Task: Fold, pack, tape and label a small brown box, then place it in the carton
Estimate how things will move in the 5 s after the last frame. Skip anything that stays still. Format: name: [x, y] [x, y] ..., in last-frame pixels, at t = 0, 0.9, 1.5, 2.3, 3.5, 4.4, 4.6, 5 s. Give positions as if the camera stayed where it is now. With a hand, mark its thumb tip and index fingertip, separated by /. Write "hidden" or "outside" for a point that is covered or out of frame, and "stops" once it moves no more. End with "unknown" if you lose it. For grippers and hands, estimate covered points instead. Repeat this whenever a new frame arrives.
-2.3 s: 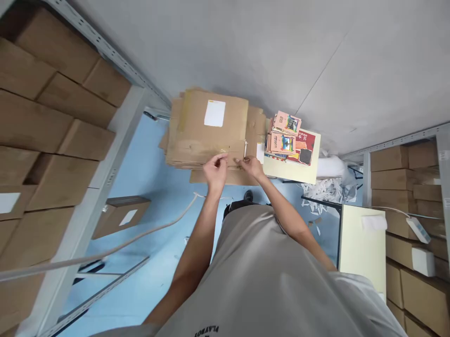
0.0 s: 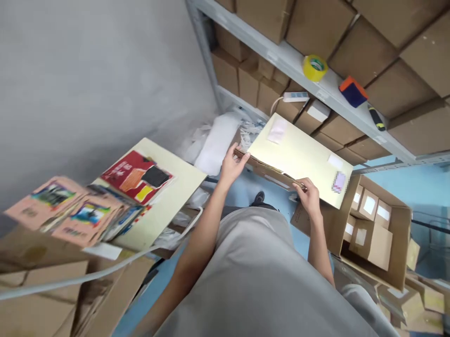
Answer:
small brown cardboard box: [269, 171] [311, 147] [313, 148] [313, 149] [312, 150] [310, 145] [312, 143] [308, 147]
left hand: [249, 153]/[239, 143] [301, 139]/[304, 129] [301, 145]/[298, 137] [299, 145]/[299, 141] [300, 142]/[295, 147] [299, 138]/[292, 143] [302, 133]/[295, 133] [297, 139]/[291, 141]
right hand: [293, 183]/[293, 185] [316, 160]/[318, 165] [325, 157]/[323, 159] [310, 162]/[312, 157] unknown

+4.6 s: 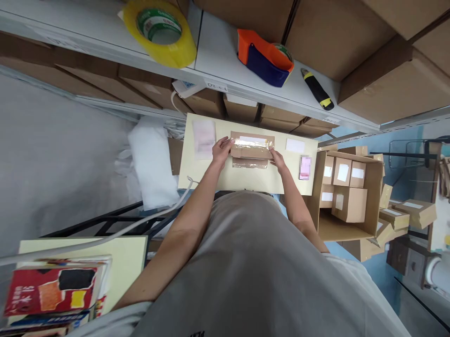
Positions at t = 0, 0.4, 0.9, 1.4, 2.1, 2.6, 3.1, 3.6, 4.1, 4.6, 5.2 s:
small brown cardboard box: [252, 151] [248, 160] [243, 168] [210, 174] stops
orange and blue tape dispenser: [265, 58] [265, 58] [265, 58] [265, 58] [250, 134] [233, 158] [235, 169] [241, 176] [239, 181] [242, 187] [248, 165]
left hand: [236, 139]/[230, 136] [232, 150]/[229, 149] [231, 157]/[227, 154] [250, 107]/[256, 104] [240, 158]/[237, 152] [237, 176]/[231, 170] [227, 174]/[218, 157] [230, 182]/[231, 172] [224, 190]/[230, 176] [234, 171]/[229, 173] [224, 156]/[220, 157]
right hand: [270, 148]/[267, 152] [266, 160]/[265, 165] [264, 168]/[265, 169] [263, 95]/[273, 72] [246, 150]/[245, 145] [236, 173]/[235, 169] [235, 179]/[235, 173] [248, 186]/[249, 179] [249, 190]/[248, 184] [245, 191]/[257, 194] [246, 170]/[264, 169]

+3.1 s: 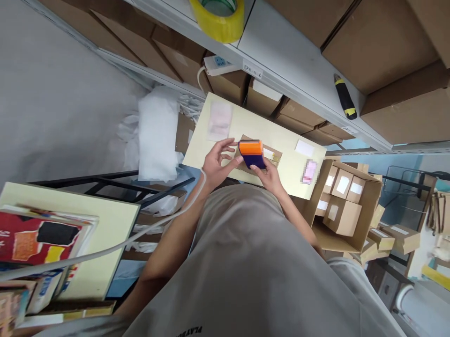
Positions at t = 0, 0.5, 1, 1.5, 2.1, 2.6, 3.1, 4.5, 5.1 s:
orange and blue tape dispenser: [252, 154] [260, 161] [258, 166] [254, 175] [263, 155] [260, 154] [263, 157] [287, 167] [296, 170]
left hand: [243, 158]/[237, 140] [250, 164]/[251, 155] [243, 170]/[249, 159] [248, 158]/[241, 159] [237, 142]/[233, 143] [237, 144]/[234, 146] [240, 148]/[238, 149] [235, 150]/[234, 149] [237, 149]/[234, 147]
right hand: [250, 164]/[248, 160] [260, 174]/[260, 169] [260, 179]/[259, 173] [254, 179]/[263, 186] [259, 159]/[274, 163] [255, 157]/[271, 161] [256, 160]/[272, 162] [282, 171]/[282, 170] [293, 169]/[294, 168]

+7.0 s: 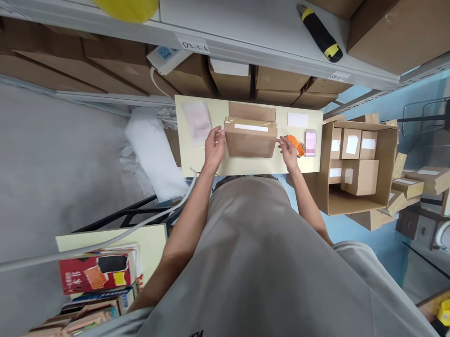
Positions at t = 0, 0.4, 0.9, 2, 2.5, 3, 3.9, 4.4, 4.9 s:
pink wrapped packet: [198, 122] [198, 122] [198, 122] [198, 122] [199, 122] [197, 122] [252, 139] stops
left hand: [223, 131]/[221, 127] [222, 138]/[225, 148] [245, 157]/[245, 145] [237, 157]/[223, 137] [200, 128]/[188, 123] [197, 121]/[197, 122] [242, 137]/[248, 134] [244, 139]/[246, 137] [231, 144]/[215, 125]
right hand: [280, 141]/[278, 137] [280, 141]/[274, 145] [262, 145]/[258, 144] [273, 149]/[274, 147] [275, 152]/[276, 152] [277, 159]/[277, 160] [264, 141]/[258, 130] [256, 135]/[256, 142] [284, 146]/[286, 138]

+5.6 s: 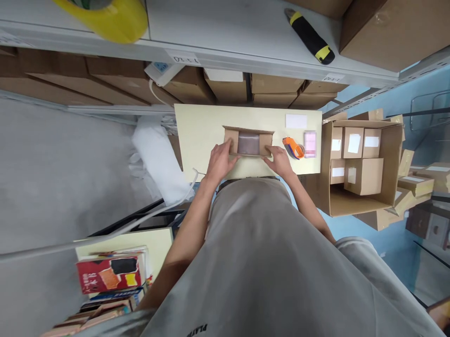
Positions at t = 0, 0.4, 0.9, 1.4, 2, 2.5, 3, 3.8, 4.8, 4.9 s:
orange and blue tape dispenser: [293, 148] [293, 148] [293, 148] [293, 148] [293, 145] [285, 134] [250, 152] [238, 162] [253, 144] [253, 144]
left hand: [239, 156]/[234, 137] [234, 145]/[237, 139] [226, 143]/[229, 141] [225, 146]/[226, 145] [239, 148]/[242, 145] [242, 152]/[247, 147] [230, 145]/[232, 137] [228, 152]/[227, 154] [216, 144]/[214, 148] [221, 144]/[218, 149]
right hand: [263, 158]/[262, 147] [269, 147]/[268, 140] [269, 142]/[269, 141] [274, 145]/[272, 144] [291, 146]/[290, 145] [282, 140]/[278, 139] [249, 161]/[257, 158] [237, 166]/[253, 166] [250, 150]/[265, 149] [250, 151]/[264, 149]

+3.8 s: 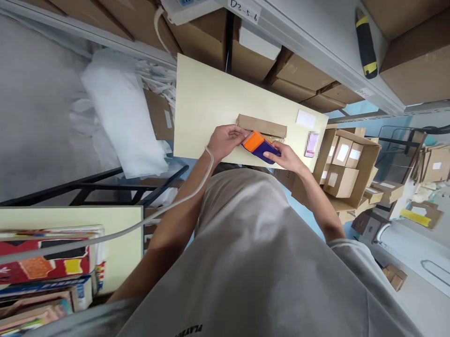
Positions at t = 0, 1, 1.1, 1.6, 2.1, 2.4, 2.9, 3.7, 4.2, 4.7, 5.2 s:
small brown cardboard box: [262, 129] [262, 129] [262, 129] [262, 129] [267, 137] [268, 137] [267, 137] [267, 139] [265, 144] [264, 155] [258, 136]
orange and blue tape dispenser: [262, 148] [276, 134] [275, 134] [278, 136] [316, 148] [309, 148] [293, 142] stops
left hand: [250, 135]/[246, 136] [228, 122]/[224, 125] [232, 124]/[228, 127] [240, 129]/[235, 128] [242, 132]/[238, 130] [241, 131]/[237, 130] [239, 131]/[236, 130] [243, 129]/[239, 128] [244, 135]/[241, 133] [244, 153]/[241, 147] [231, 146]/[234, 138]
right hand: [261, 152]/[271, 155] [273, 139]/[282, 141] [272, 139]/[281, 141] [271, 140]/[278, 143] [313, 152]/[318, 153] [303, 153]/[310, 154] [289, 145]/[288, 145] [278, 143]/[279, 138] [281, 148]/[280, 139] [277, 161]/[277, 158] [269, 155]/[269, 154]

